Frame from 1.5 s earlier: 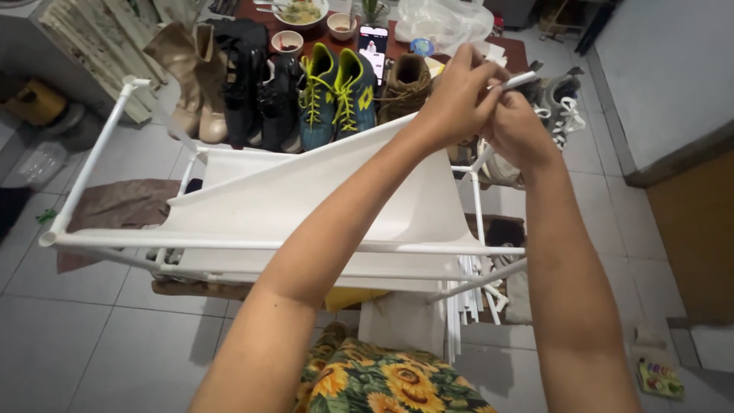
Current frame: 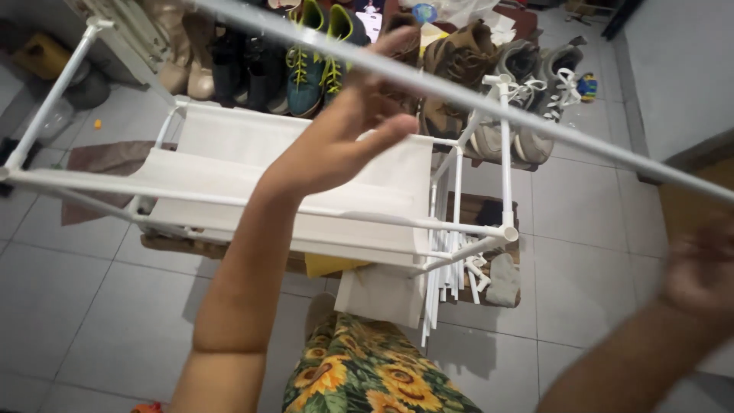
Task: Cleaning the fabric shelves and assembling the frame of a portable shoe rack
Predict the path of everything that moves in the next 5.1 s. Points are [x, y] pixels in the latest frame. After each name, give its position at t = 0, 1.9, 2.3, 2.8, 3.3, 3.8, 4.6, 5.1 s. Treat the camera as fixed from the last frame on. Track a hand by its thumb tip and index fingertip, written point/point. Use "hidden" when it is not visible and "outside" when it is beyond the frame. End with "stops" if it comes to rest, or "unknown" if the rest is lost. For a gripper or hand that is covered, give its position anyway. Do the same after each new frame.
long white rod: [470, 99] [237, 254] [218, 260] [250, 209] [197, 163] [80, 156] outside [42, 129]
grey wiping cloth: [502, 280] [502, 280] [505, 287] [559, 297] [513, 250] [384, 116] [325, 136] [253, 137]
left hand: [410, 125]/[405, 45] [164, 256]/[151, 267] [130, 261]/[133, 277] [170, 190]/[198, 211] [209, 145]/[235, 164] [121, 138]/[153, 157] [46, 117]/[88, 138] [20, 106]/[81, 138]
right hand: outside [508, 299]/[515, 291] [510, 309]/[510, 306] [573, 314]/[589, 313] unknown

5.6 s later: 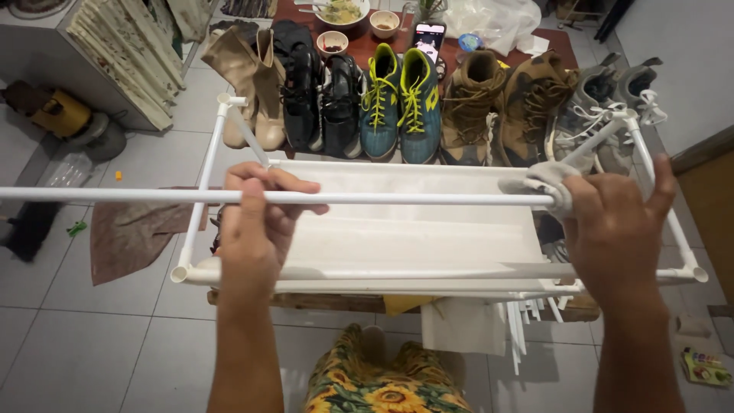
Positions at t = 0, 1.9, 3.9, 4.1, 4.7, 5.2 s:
long white rod: [270, 197] [427, 195] [409, 202] [430, 198] [512, 195] [376, 199]
grey wiping cloth: [544, 184] [647, 149] [668, 149] [591, 156] [416, 184] [629, 154]
left hand: [255, 182]/[272, 185] [153, 199]/[174, 240] [99, 213]/[112, 247] [173, 201]/[180, 238] [233, 188]/[256, 224] [50, 206]/[77, 240]
right hand: [560, 193]/[570, 184] [661, 150]/[663, 131] [692, 159]/[692, 143] [619, 156]/[625, 144] [439, 194]/[425, 185] [656, 155]/[660, 146]

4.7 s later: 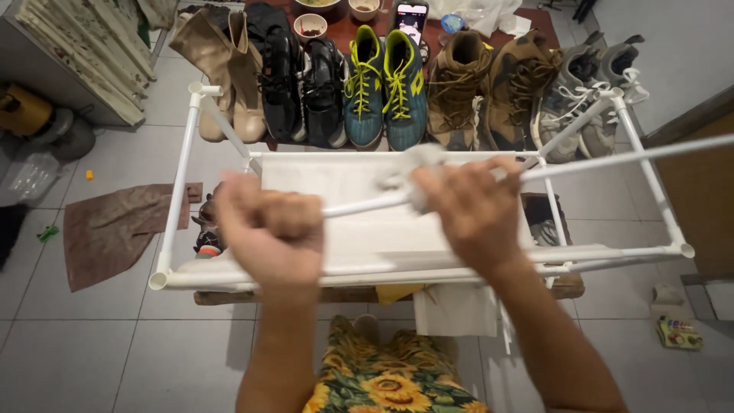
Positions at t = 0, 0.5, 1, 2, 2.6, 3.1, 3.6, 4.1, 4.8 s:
long white rod: [516, 179] [374, 190] [365, 188] [477, 154] [403, 204] [398, 169] [522, 182] outside [578, 279]
grey wiping cloth: [413, 172] [624, 132] [620, 129] [387, 173] [690, 105] [731, 119] [689, 179] outside [637, 400]
left hand: [220, 185]/[248, 223] [13, 215]/[47, 251] [12, 209]/[42, 246] [226, 226]/[266, 276] [4, 291]/[40, 309] [58, 278]/[87, 293] [184, 231]/[214, 275] [473, 166]/[484, 125] [520, 205]/[518, 217]
right hand: [438, 182]/[423, 172] [651, 132]/[655, 123] [638, 133]/[651, 122] [400, 176]/[398, 166] [706, 118]/[694, 101] outside/[721, 121] [681, 143]/[699, 124] outside [629, 364]/[621, 369]

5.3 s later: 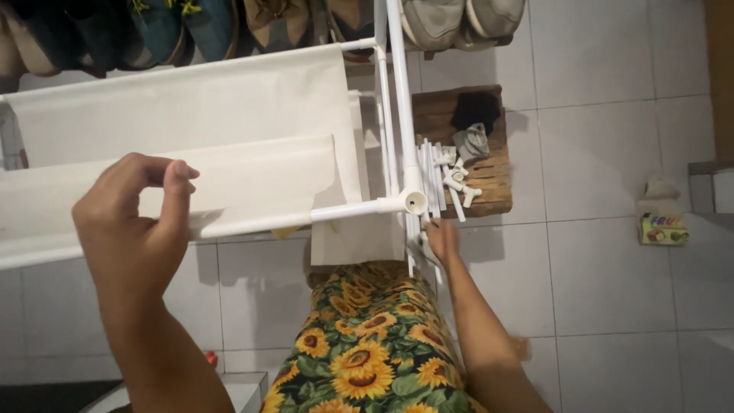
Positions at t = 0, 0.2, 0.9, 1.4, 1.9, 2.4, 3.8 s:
grey wiping cloth: [422, 247] [407, 243] [406, 241] [406, 240] [470, 213] [400, 319] [373, 297]
white fabric shelf panel: [201, 193] [201, 193] [201, 193] [201, 193] [201, 193] [201, 193] [189, 266]
long white rod: [195, 233] [195, 233] [195, 233] [195, 233] [195, 233] [118, 226] [134, 255]
left hand: [178, 161]/[192, 182] [178, 163]/[191, 185] [187, 162]/[198, 183] [188, 165]/[201, 178] [316, 231]/[309, 221] [353, 237]/[359, 221] [387, 383]/[390, 406]
right hand: [425, 221]/[428, 233] [410, 220]/[415, 214] [417, 207]/[428, 202] [448, 202]/[456, 204] [488, 155]/[470, 149] [354, 260]/[345, 239] [370, 245]/[358, 220]

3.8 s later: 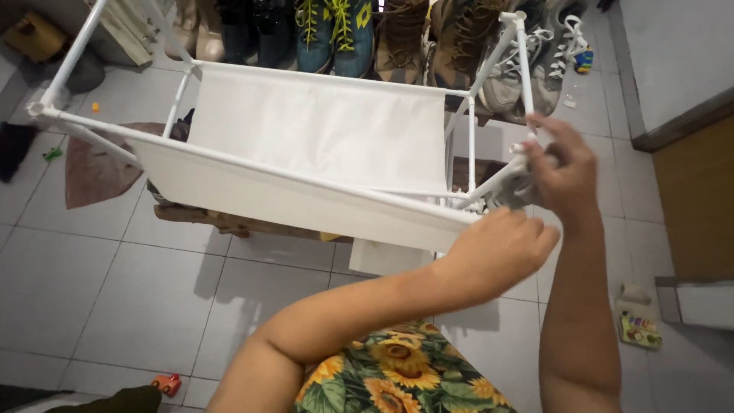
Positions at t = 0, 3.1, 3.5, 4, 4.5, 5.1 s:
grey wiping cloth: [516, 187] [648, 351] [468, 317] [435, 240] [451, 215] [442, 152]
white fabric shelf panel: [304, 203] [495, 277] [322, 280] [295, 211] [325, 176] [333, 140]
long white rod: [281, 174] [341, 128] stops
left hand: [523, 240]/[531, 247] [289, 318]/[292, 312] [109, 307]/[117, 306] [99, 238]/[89, 213] [160, 168]/[145, 139] [189, 109]/[205, 94]
right hand: [531, 143]/[529, 125] [672, 310]/[670, 303] [466, 282]/[463, 274] [437, 205]/[441, 201] [461, 182]/[465, 186] [443, 119]/[454, 113]

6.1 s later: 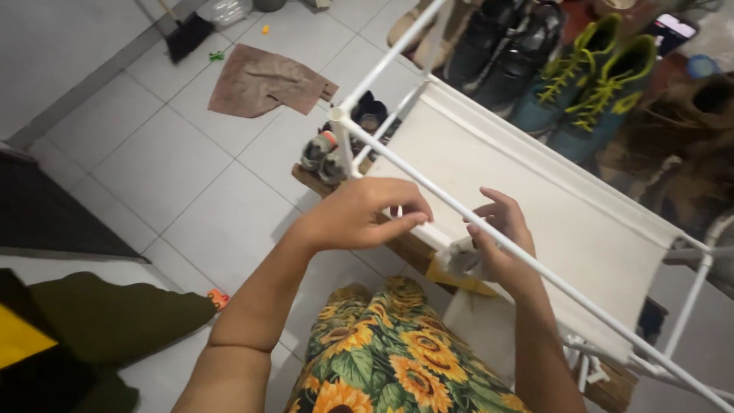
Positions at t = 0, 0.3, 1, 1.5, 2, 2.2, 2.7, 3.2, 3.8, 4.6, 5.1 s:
grey wiping cloth: [461, 259] [411, 239] [426, 229] [441, 224] [462, 211] [463, 187] [449, 158] hidden hidden hidden hidden
long white rod: [539, 268] [525, 253] [546, 249] [551, 233] [549, 217] [545, 219] [536, 224] [525, 200] [530, 199] [535, 211] [543, 208]
left hand: [426, 219]/[428, 219] [388, 154]/[390, 136] [395, 148]/[385, 139] [391, 144]/[382, 139] [396, 138]/[383, 133] [397, 138]/[382, 130] [386, 156]/[396, 89] [382, 156]/[391, 114] [355, 130]/[378, 114] [377, 124]/[396, 110] [381, 120]/[395, 109]
right hand: [474, 226]/[485, 191] [461, 199]/[445, 188] [474, 192]/[461, 187] [483, 186]/[469, 182] [470, 174]/[476, 163] [451, 202]/[474, 187] [374, 144]/[379, 131] [386, 140]/[401, 146] [409, 143]/[410, 153] [390, 132]/[401, 147] [396, 130]/[410, 147]

